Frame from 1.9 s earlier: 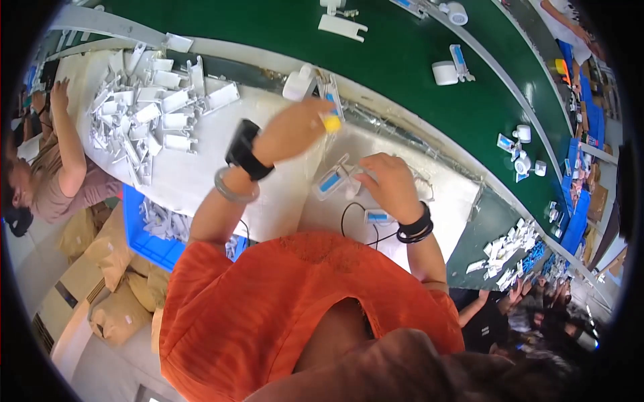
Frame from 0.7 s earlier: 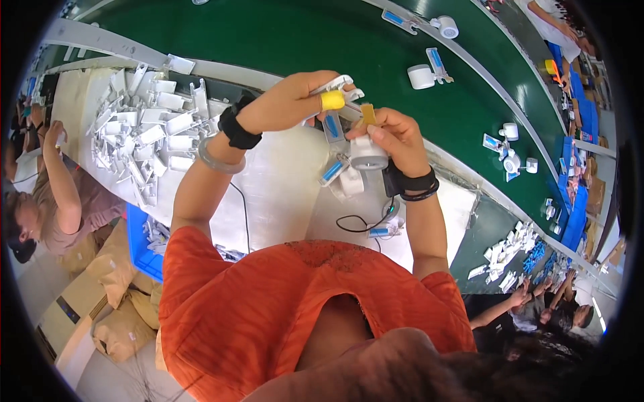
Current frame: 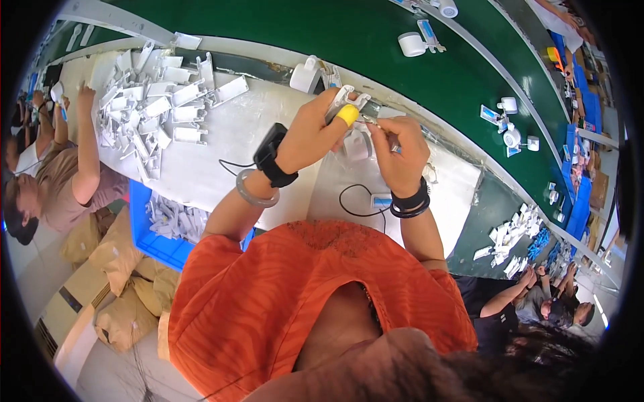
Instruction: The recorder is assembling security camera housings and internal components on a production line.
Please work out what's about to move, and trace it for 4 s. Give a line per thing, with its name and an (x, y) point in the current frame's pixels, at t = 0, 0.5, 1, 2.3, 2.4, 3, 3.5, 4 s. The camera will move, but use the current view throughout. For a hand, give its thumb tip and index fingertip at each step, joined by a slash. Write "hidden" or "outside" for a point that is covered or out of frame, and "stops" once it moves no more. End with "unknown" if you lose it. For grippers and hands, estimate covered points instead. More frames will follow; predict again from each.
white round-head device with blue battery: (350, 121) (364, 118) (370, 120) (373, 127) (373, 127) (382, 125) (362, 100) (353, 97)
left hand: (345, 117)/(355, 99) (350, 133)/(369, 108) (358, 135)/(372, 111) (366, 143)/(369, 122) (365, 142)/(369, 122) (378, 133)/(379, 132) (359, 101)/(363, 91) (321, 100)/(324, 96)
right hand: (374, 129)/(379, 124) (372, 134)/(379, 127) (371, 137)/(377, 129) (371, 139)/(378, 133) (372, 139)/(378, 134) (379, 141)/(387, 137) (372, 125)/(371, 87) (366, 118)/(387, 75)

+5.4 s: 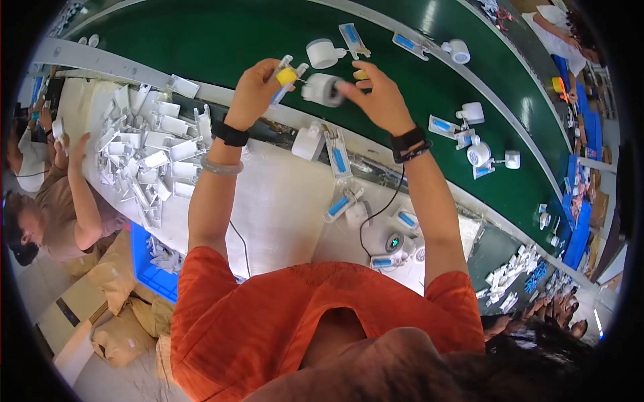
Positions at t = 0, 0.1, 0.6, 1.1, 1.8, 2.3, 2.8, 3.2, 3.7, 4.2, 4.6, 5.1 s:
white round-head device with blue battery: (306, 85) (279, 72) (238, 52) (238, 52) (238, 52) (238, 52) (238, 52) (238, 52) (238, 52) hidden hidden hidden
white round-head device with blue battery: (433, 48) (433, 48) (433, 48) (433, 48) (433, 48) (446, 63) (433, 71) (439, 132) (414, 289) (358, 259) (343, 258) (344, 253)
white round-head device with blue battery: (335, 48) (335, 48) (341, 51) (356, 59) (446, 225) (406, 213) stops
white round-head device with blue battery: (457, 120) (457, 120) (457, 120) (457, 120) (457, 120) (504, 168) (468, 217) (459, 260) hidden hidden hidden hidden
white round-head device with blue battery: (475, 150) (475, 150) (475, 150) (475, 150) (461, 225) (434, 239) (434, 239) (434, 239) hidden hidden hidden hidden
white round-head device with blue battery: (500, 164) (500, 164) (500, 164) (500, 164) (467, 240) (461, 245) (461, 245) hidden hidden hidden hidden hidden
left hand: (286, 77)/(289, 73) (268, 67)/(270, 62) (277, 61)/(282, 46) (351, 74)/(348, 39) (441, 231)/(452, 208) (426, 68)/(425, 54) (417, 99)/(416, 78) (431, 148)/(436, 128) (394, 267)/(419, 240) (337, 225)/(353, 212) (328, 230)/(343, 216) (341, 236)/(353, 219)
right hand: (341, 89)/(353, 66) (344, 63)/(352, 52) (362, 54)/(364, 48) (383, 97)/(390, 79) (454, 217)/(456, 204) (479, 148)/(484, 139) (457, 194)/(464, 191) (455, 234)/(463, 223) (414, 252)/(415, 241) (361, 249)/(357, 242) (346, 258)/(343, 255) (361, 241)/(367, 238)

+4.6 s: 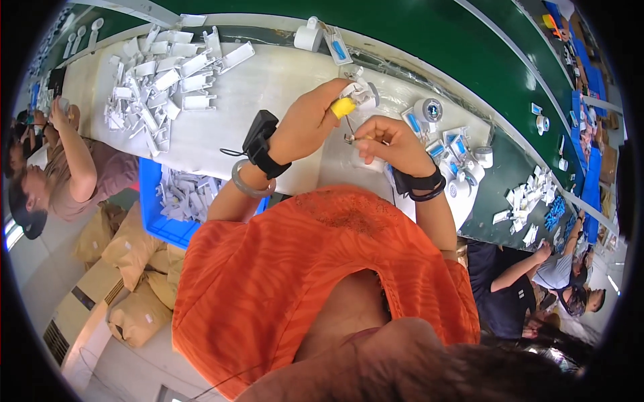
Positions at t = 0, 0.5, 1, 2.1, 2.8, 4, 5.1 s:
white round-head device with blue battery: (322, 41) (322, 41) (322, 41) (322, 41) (322, 41) (352, 82) (360, 113)
white round-head device with blue battery: (357, 96) (359, 99) (356, 96) (358, 100) (358, 52) hidden hidden
left hand: (338, 102)/(353, 88) (354, 116)/(365, 99) (353, 120)/(364, 100) (358, 118)/(360, 107) (358, 30)/(367, 24) (327, 100)/(335, 58) (357, 109)/(368, 98)
right hand: (362, 140)/(358, 139) (377, 119)/(383, 112) (369, 121)/(374, 114) (369, 121)/(373, 113) (384, 98)/(395, 80) (365, 96)/(355, 112) (387, 120)/(387, 107)

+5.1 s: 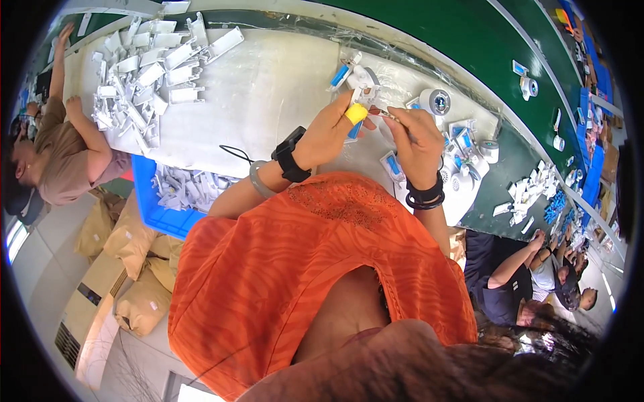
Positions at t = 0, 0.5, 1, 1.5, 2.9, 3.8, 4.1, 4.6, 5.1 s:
white round-head device with blue battery: (362, 113) (374, 104) (377, 107) (368, 102) (373, 109) (372, 108) (371, 110) (377, 111) (376, 107)
left hand: (360, 111)/(372, 97) (366, 116)/(378, 98) (366, 124)/(381, 99) (370, 108)/(376, 95) (371, 124)/(381, 100) (366, 122)/(380, 103) (376, 129)/(377, 108) (378, 130)/(386, 103) (371, 122)/(381, 106)
right hand: (392, 123)/(393, 109) (386, 123)/(391, 117) (388, 125)/(391, 118) (400, 118)/(403, 113) (386, 122)/(390, 117) (381, 122)/(385, 116) (382, 124)/(384, 118) stops

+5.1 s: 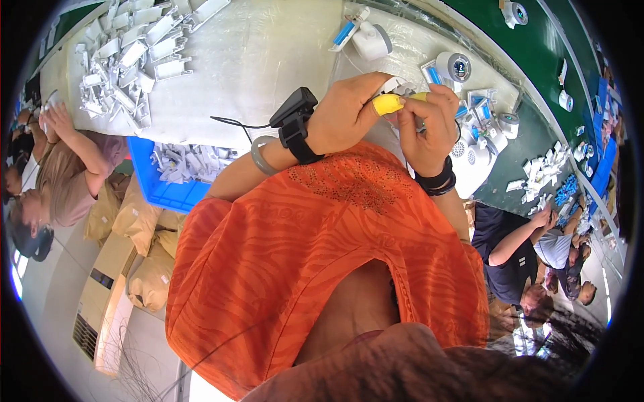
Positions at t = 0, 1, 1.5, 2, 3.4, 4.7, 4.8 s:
white round-head device with blue battery: (513, 12) outside (567, 63) (446, 210) (405, 101) (391, 106) (397, 106)
left hand: (385, 105)/(397, 86) outside (458, 58)/(477, 0) (413, 155)/(429, 142) (376, 117)/(398, 84) (376, 110)/(386, 95) (379, 117)/(389, 99)
right hand: (400, 108)/(405, 104) (499, 2)/(506, 0) (498, 77)/(494, 74) (442, 158)/(438, 148) (401, 114)/(409, 108) (389, 114)/(397, 107) (395, 111)/(406, 96)

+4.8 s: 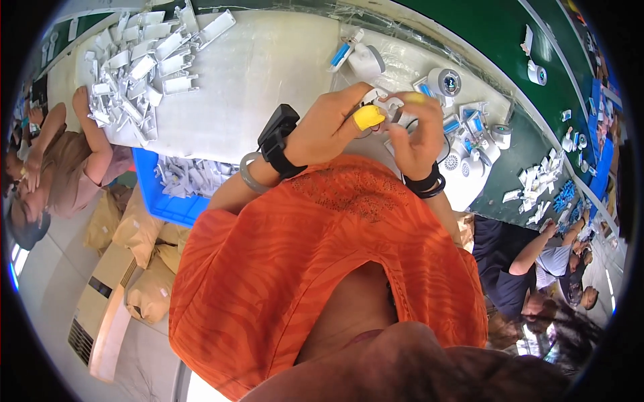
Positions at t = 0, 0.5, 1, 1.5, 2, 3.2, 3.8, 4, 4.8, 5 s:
white round-head device with blue battery: (382, 106) (405, 88) (417, 85) (409, 48) (414, 10) outside stops
white round-head device with blue battery: (355, 58) (355, 58) (355, 58) (355, 58) (355, 58) (369, 81) (355, 91) (354, 93) (363, 106) (366, 103)
left hand: (373, 120)/(381, 104) (380, 96)/(380, 84) (391, 93)/(394, 80) (394, 43)/(392, 37) (393, 6)/(392, 2) (362, 96)/(366, 64) (349, 103)/(346, 65) (351, 95)/(348, 61) (368, 83)/(366, 83) (366, 87)/(362, 85)
right hand: (387, 115)/(395, 101) (414, 96)/(436, 71) (424, 91)/(444, 65) (420, 55)/(431, 37) (424, 13)/outside (369, 100)/(386, 55) (363, 110)/(365, 80) (359, 113)/(358, 88) (374, 109)/(370, 105) (376, 115)/(372, 106)

